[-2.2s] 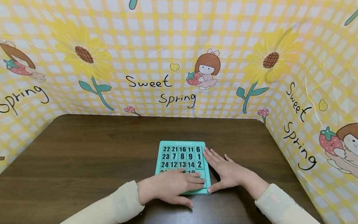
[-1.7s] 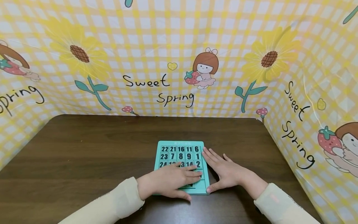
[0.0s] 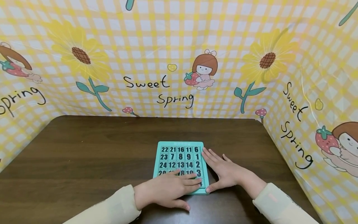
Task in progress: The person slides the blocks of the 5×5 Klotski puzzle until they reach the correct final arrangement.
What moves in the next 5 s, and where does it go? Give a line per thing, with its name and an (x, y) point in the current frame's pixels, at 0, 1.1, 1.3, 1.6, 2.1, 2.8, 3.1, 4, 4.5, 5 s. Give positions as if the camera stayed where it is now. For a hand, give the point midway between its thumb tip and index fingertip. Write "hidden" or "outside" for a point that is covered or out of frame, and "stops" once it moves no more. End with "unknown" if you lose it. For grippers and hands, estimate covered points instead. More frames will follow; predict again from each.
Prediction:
teal number 5 tile: hidden (182, 184) (184, 184) (190, 183) stops
teal number 10 tile: hidden hidden hidden hidden hidden (171, 184) (176, 184) (181, 183) stops
teal number 15 tile: hidden hidden hidden hidden hidden hidden hidden (161, 184) (166, 184) (171, 184)
left hand: (190, 194) (174, 193) (176, 193) (180, 193) (168, 193) (165, 198) (170, 198) (152, 193) unknown

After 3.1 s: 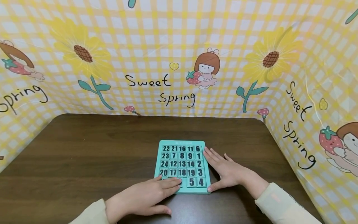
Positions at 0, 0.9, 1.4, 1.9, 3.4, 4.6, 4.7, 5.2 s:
teal number 15 tile: hidden (162, 183) (167, 183) (172, 183) stops
teal number 20 tile: (163, 172) (163, 172) (163, 172) (163, 172) (162, 183) stops
teal number 24 tile: (164, 164) (164, 164) (164, 164) (164, 164) (164, 164) (164, 167) (163, 169) (163, 174)
left hand: (171, 197) (153, 192) unknown

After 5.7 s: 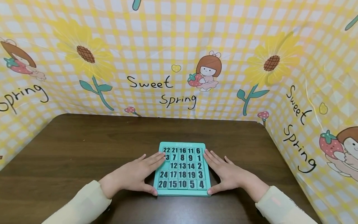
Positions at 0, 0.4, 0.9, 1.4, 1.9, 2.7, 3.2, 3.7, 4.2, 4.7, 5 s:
teal number 23 tile: (166, 157) (166, 158) (165, 165) stops
teal number 22 tile: (167, 150) (167, 150) (167, 150) (167, 150) (167, 150) (166, 154) hidden hidden hidden (166, 158) (166, 158)
teal number 21 tile: (175, 151) (175, 151) (175, 151) (175, 151) (175, 151) (175, 151) (175, 151) (175, 151) (173, 150) (169, 150) (167, 150)
left hand: (157, 173) (158, 174) (157, 178) (157, 178) (160, 163) (161, 168) unknown

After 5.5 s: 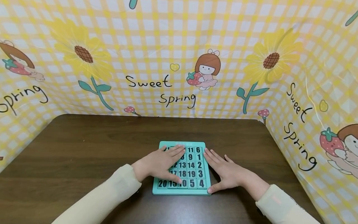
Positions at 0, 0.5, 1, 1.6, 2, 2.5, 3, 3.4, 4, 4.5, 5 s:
teal number 16 tile: (182, 150) (180, 150) (178, 150) (174, 149) stops
teal number 11 tile: (191, 150) (191, 150) (191, 150) (191, 150) (188, 150) (185, 150) (182, 150) hidden hidden hidden (182, 149)
teal number 6 tile: (198, 150) (198, 150) (198, 150) (198, 150) (198, 150) (198, 150) (198, 150) (198, 150) (194, 150) (190, 149) (190, 149)

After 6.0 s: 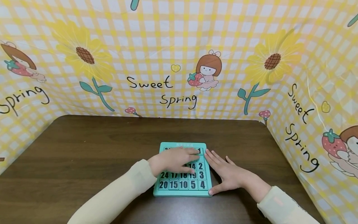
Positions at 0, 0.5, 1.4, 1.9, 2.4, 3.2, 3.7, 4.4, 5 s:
teal number 3 tile: (201, 175) (201, 175) (201, 175) (202, 175) (201, 173) (200, 166) stops
teal number 4 tile: (202, 185) (202, 185) (202, 185) (202, 185) (202, 185) (202, 185) (202, 184) (201, 176) (202, 175)
teal number 2 tile: (200, 166) (201, 165) (200, 158) stops
left hand: (192, 163) (194, 176) (193, 169) (193, 181) (192, 186) (191, 182) (193, 194) (193, 183) (186, 189)

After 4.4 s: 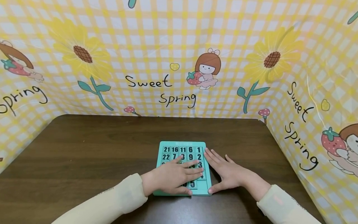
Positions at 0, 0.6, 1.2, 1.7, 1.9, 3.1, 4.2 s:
teal number 5 tile: (192, 184) (192, 184) (195, 184) (201, 184) stops
left hand: (192, 182) (185, 188) (186, 195) (192, 195) (192, 195) unknown

